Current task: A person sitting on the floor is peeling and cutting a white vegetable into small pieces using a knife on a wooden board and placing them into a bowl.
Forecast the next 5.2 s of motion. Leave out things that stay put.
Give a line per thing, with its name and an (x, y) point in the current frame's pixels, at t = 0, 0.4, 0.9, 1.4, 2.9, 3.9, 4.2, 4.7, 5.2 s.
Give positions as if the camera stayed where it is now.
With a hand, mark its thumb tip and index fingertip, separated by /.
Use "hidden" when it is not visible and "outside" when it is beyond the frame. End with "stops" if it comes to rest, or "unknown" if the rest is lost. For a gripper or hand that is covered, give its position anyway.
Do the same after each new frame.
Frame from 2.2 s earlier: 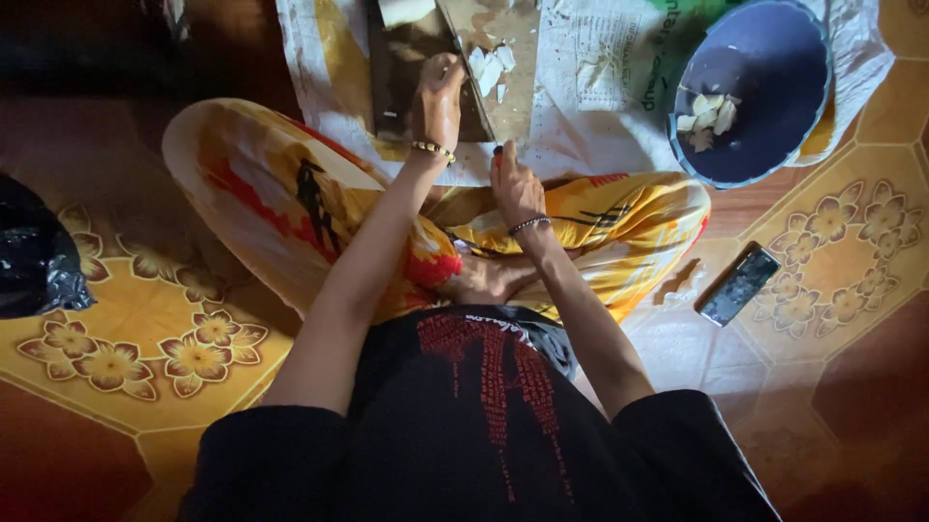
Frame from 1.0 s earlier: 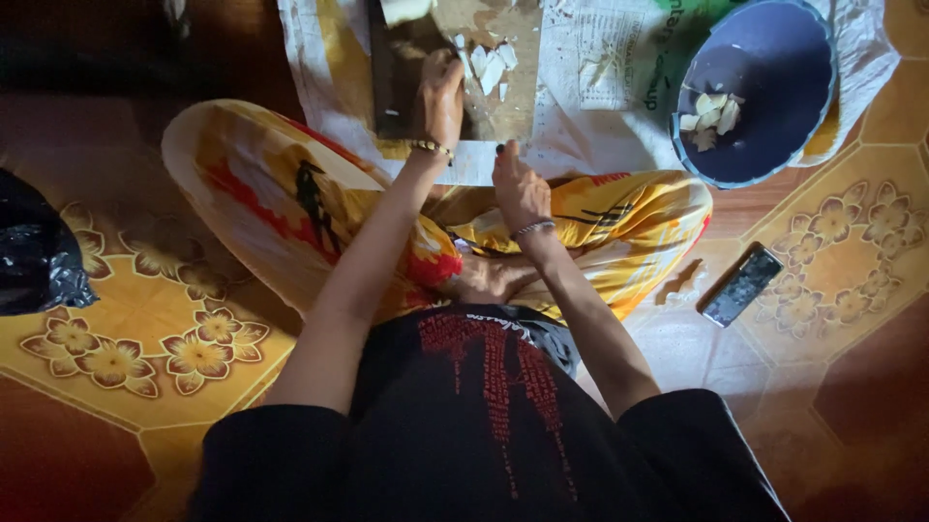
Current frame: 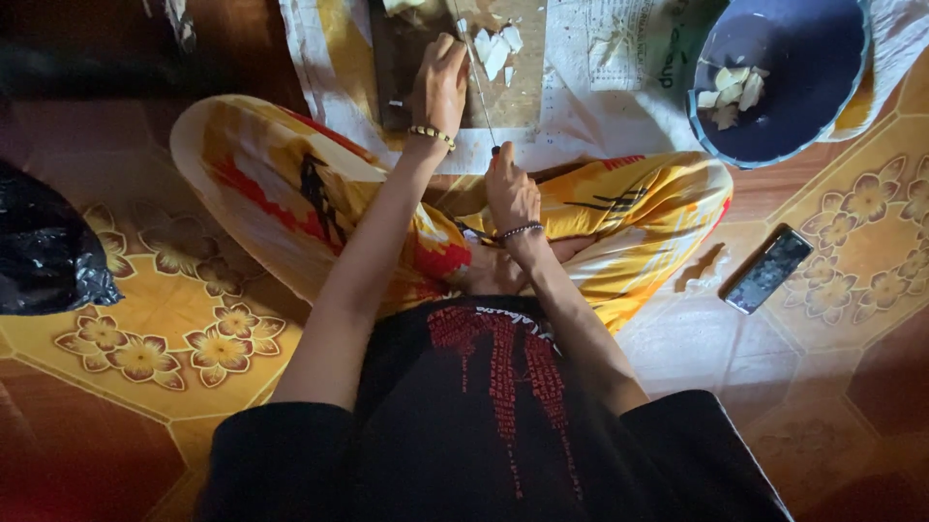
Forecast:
knife with red and black handle: (482, 99) (485, 97) (483, 85) (481, 83) (500, 106) (495, 94) (495, 111) (494, 101) (490, 93)
small white vegetable piece: hidden hidden hidden (462, 55) hidden (480, 68) hidden hidden hidden
left hand: (459, 74)/(464, 58) (457, 73)/(464, 62) (456, 77)/(463, 55) (454, 72)/(463, 53) (487, 77)/(488, 77) (472, 83)/(478, 70) (470, 82)/(480, 61) (472, 87)/(479, 67) (470, 85)/(477, 72)
right hand: (497, 163)/(508, 156) (500, 161)/(517, 141) (501, 149)/(515, 132) (499, 149)/(512, 134) (511, 172)/(526, 156) (508, 164)/(527, 139) (512, 178)/(527, 162) (510, 162)/(524, 146) (503, 151)/(519, 129)

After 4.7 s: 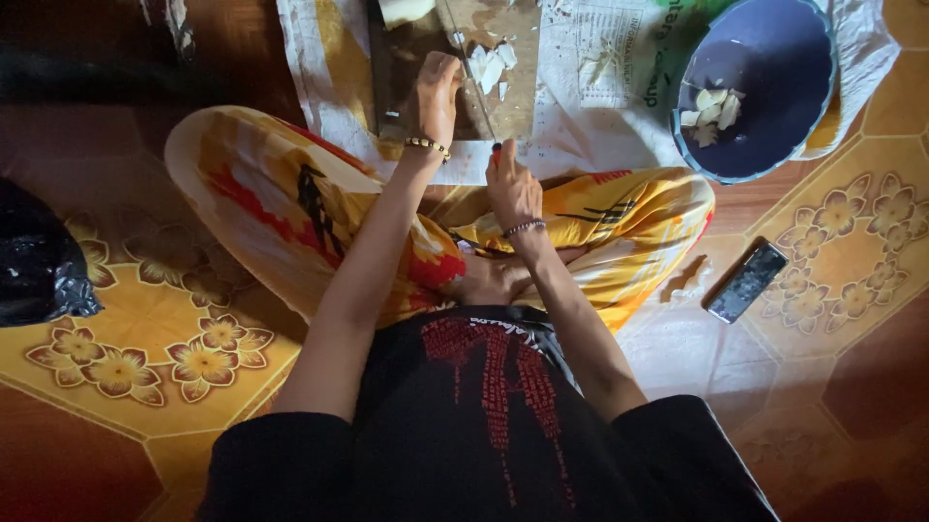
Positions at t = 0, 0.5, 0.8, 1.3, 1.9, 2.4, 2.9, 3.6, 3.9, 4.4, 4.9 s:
small white vegetable piece: hidden hidden hidden hidden hidden hidden (457, 66) (457, 65) (450, 67) (431, 52) (410, 37)
left hand: (457, 84)/(464, 64) (455, 83)/(462, 68) (456, 83)/(465, 63) (455, 83)/(461, 63) (452, 79)/(458, 63) (454, 79)/(462, 57) (452, 74)/(458, 55) (448, 79)/(455, 61) (447, 75)/(453, 48) (446, 78)/(451, 59) (412, 44)/(411, 20)
right hand: (494, 160)/(508, 145) (487, 150)/(503, 128) (494, 172)/(508, 156) (493, 164)/(507, 149) (487, 146)/(502, 125) (490, 153)/(501, 139) (489, 164)/(504, 147) (493, 160)/(509, 144) (487, 169)/(501, 154) (481, 155)/(493, 139) (486, 162)/(503, 144)

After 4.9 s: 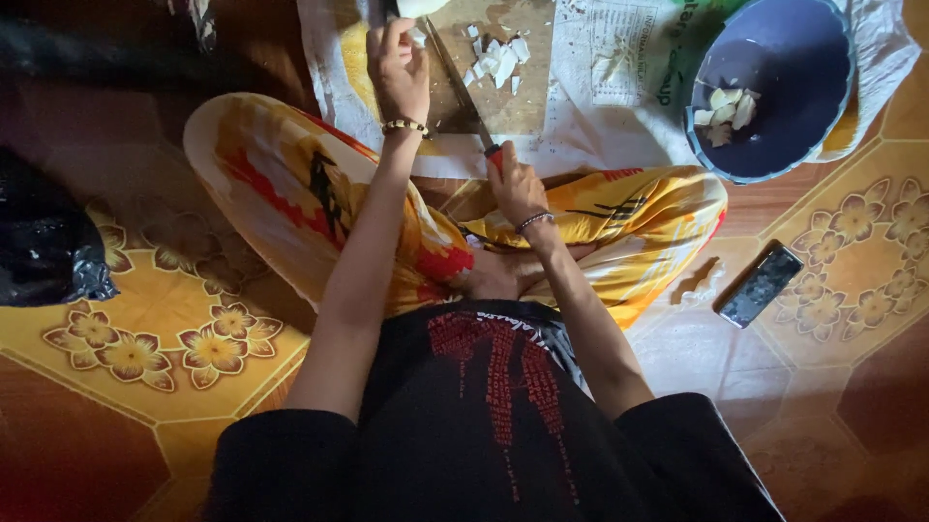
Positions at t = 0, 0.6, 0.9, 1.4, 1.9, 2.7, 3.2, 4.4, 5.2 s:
knife with red and black handle: (467, 99) (492, 98) (482, 101) (476, 96) (480, 108) (473, 95) (470, 96) (474, 98) (479, 109)
small white vegetable piece: (417, 38) (463, 70) (462, 63) hidden hidden hidden hidden hidden hidden
left hand: (418, 45)/(417, 21) (453, 74)/(459, 58) (459, 80)/(464, 65) (461, 80)/(460, 83) stops
right hand: (490, 162)/(508, 145) (507, 161)/(526, 141) (501, 167)/(515, 150) (494, 150)/(506, 135) (491, 161)/(504, 151) (485, 147)/(498, 132) (487, 147)/(496, 139) (494, 155)/(509, 135) (496, 166)/(510, 150)

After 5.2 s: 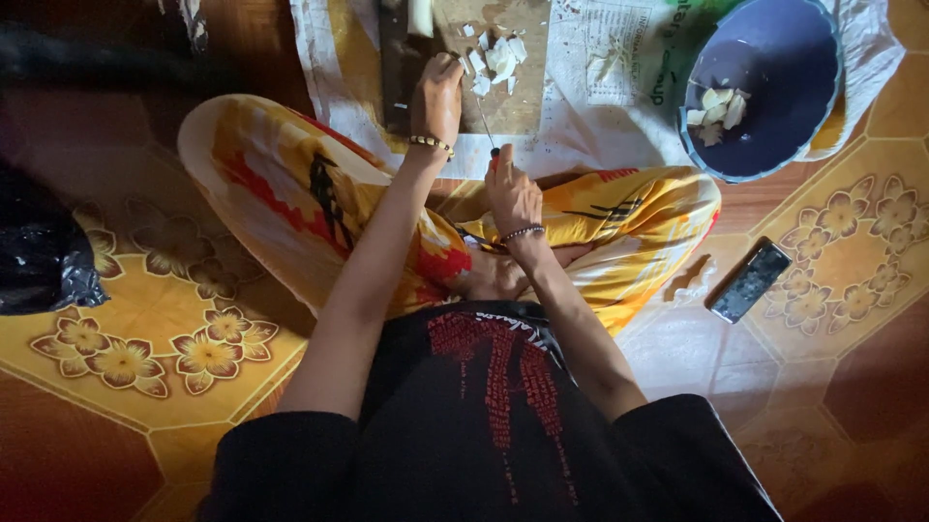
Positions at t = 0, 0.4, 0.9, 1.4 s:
right hand: (496, 164)/(510, 147) (491, 146)/(500, 133) (492, 160)/(505, 143) (495, 165)/(506, 150)

